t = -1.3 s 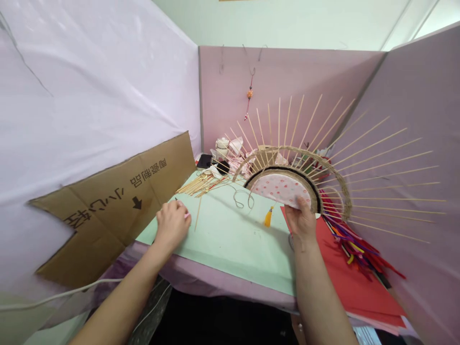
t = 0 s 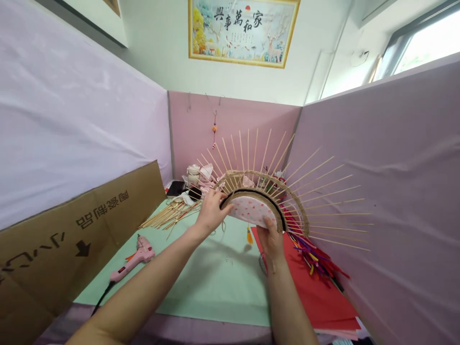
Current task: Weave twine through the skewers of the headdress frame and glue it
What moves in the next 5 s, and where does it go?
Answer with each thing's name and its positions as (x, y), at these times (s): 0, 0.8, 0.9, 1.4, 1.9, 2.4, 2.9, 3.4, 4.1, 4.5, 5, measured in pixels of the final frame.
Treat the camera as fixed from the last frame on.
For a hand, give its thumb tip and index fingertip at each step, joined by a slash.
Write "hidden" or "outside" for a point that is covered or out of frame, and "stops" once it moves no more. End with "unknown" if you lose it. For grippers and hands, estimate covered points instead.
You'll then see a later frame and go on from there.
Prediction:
fan-shaped skewer headdress frame: (254, 196) (307, 196) (310, 197) (299, 203) (297, 203) (287, 193) (251, 202) (246, 209) (250, 210) stops
strand of jute twine: (223, 226) (193, 207) (188, 206) (180, 178) (172, 210) (220, 208) (205, 222) (171, 236) (171, 236) (174, 236) (204, 202)
left hand: (230, 203)/(226, 199) (214, 168)/(211, 163) (210, 163)/(206, 160) (205, 145)/(202, 144) (205, 161)/(202, 161) (225, 204)/(229, 205) (206, 224)/(208, 227) (211, 200)/(221, 180) (207, 200)/(206, 194) (216, 202)/(219, 202) (210, 204)/(209, 199)
right hand: (266, 216)/(271, 206) (322, 218)/(329, 205) (326, 219)/(331, 204) (319, 223)/(320, 208) (314, 222)/(317, 210) (302, 216)/(306, 207) (264, 222)/(268, 211) (262, 229)/(266, 219) (266, 233)/(270, 220) stops

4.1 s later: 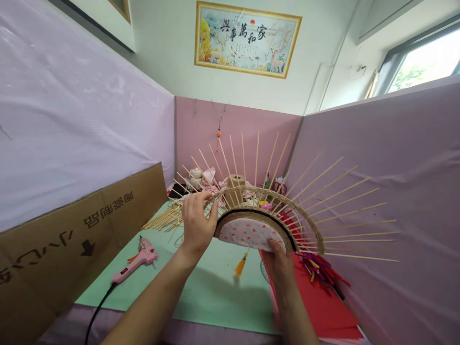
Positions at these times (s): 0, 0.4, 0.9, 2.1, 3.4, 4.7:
fan-shaped skewer headdress frame: (255, 215) (255, 216) (255, 217) (270, 219) (263, 217) (265, 219)
strand of jute twine: (180, 239) (182, 237) (211, 205) (174, 214) (171, 241) (178, 228)
left hand: (214, 203)/(213, 197) (222, 206)/(225, 205) (217, 207)/(215, 202) (196, 175)/(196, 175) (215, 227)/(219, 228) (191, 202)/(190, 201)
right hand: (270, 238)/(273, 225) (269, 239)/(271, 228) (270, 239)/(272, 228) (287, 243)/(290, 229) (278, 240)/(282, 229) (283, 240)/(285, 229)

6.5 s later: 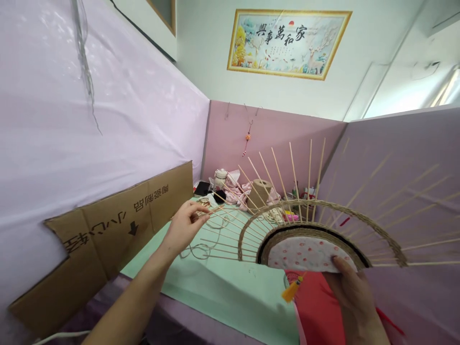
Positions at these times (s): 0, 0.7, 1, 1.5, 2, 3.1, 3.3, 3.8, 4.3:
fan-shaped skewer headdress frame: (310, 233) (287, 231) (285, 231) (288, 234) (284, 234) (282, 227) (284, 226) (282, 228) (288, 224)
strand of jute twine: (201, 244) (197, 248) (196, 250) (213, 245) (213, 245) (213, 245) (213, 245) (206, 244) (222, 229)
left hand: (208, 213)/(208, 213) (226, 241)/(231, 243) (224, 240)/(228, 224) (242, 226)/(253, 206) (253, 232)/(264, 210) (232, 214)/(227, 210) (234, 217)/(229, 213) (231, 219)/(234, 223) (219, 207)/(215, 199)
right hand: (330, 253)/(329, 243) (310, 255)/(309, 246) (306, 256)/(307, 244) (303, 260)/(302, 250) (294, 257)/(294, 246) (304, 251)/(301, 241) (305, 251)/(303, 241) (303, 252)/(300, 244) (312, 252)/(311, 243)

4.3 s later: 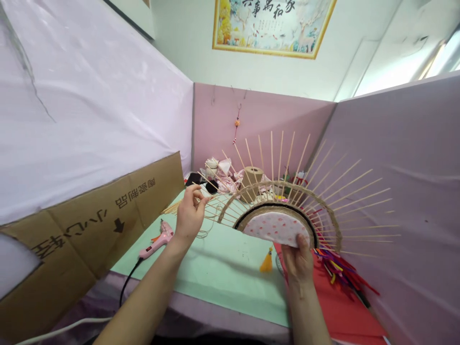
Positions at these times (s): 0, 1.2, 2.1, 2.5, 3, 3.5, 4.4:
fan-shaped skewer headdress frame: (277, 209) (280, 218) (273, 212) (272, 208) (263, 205) (256, 195) (272, 199)
strand of jute twine: (206, 220) (171, 225) (188, 235) (185, 239) (190, 246) (196, 249) (209, 230)
left hand: (207, 198)/(203, 189) (185, 191)/(185, 189) (217, 238)/(220, 237) (215, 232)/(211, 231) (236, 227)/(230, 229) (235, 219)/(228, 222) (208, 220)/(202, 217)
right hand: (300, 233)/(299, 224) (303, 236)/(301, 228) (293, 233)/(291, 227) (294, 230)/(291, 221) (286, 224)/(284, 218) (261, 222)/(259, 214) (265, 214)/(269, 215)

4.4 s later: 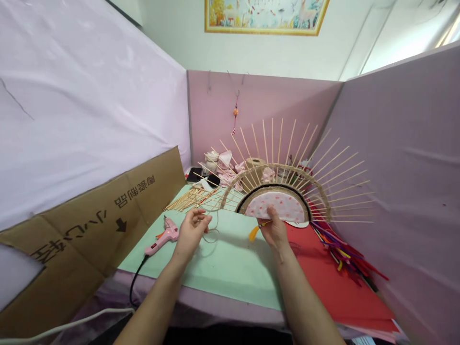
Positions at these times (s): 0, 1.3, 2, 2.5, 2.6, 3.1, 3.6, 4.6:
strand of jute twine: (212, 225) (189, 221) (196, 233) (216, 225) (216, 225) (216, 225) (216, 225) (212, 229)
left hand: (210, 215)/(204, 212) (182, 204)/(178, 197) (228, 233)/(231, 235) (219, 238)/(218, 227) (219, 235)/(218, 221) (236, 205)/(242, 187) (237, 199)/(245, 184) (216, 214)/(211, 213)

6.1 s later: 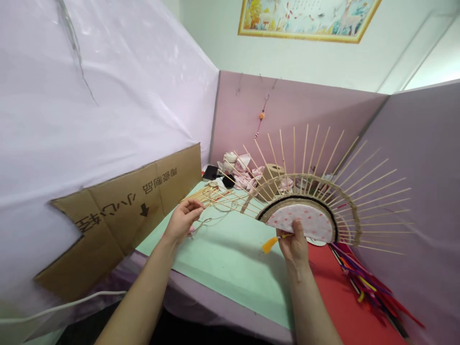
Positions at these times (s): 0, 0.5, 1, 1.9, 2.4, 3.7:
strand of jute twine: (212, 217) (210, 214) (222, 214) (212, 232) (212, 232) (244, 227)
left hand: (204, 209)/(199, 206) (200, 204)/(194, 201) (213, 212)/(212, 209) (242, 224)/(248, 205) (247, 217)/(257, 200) (242, 204)/(236, 211)

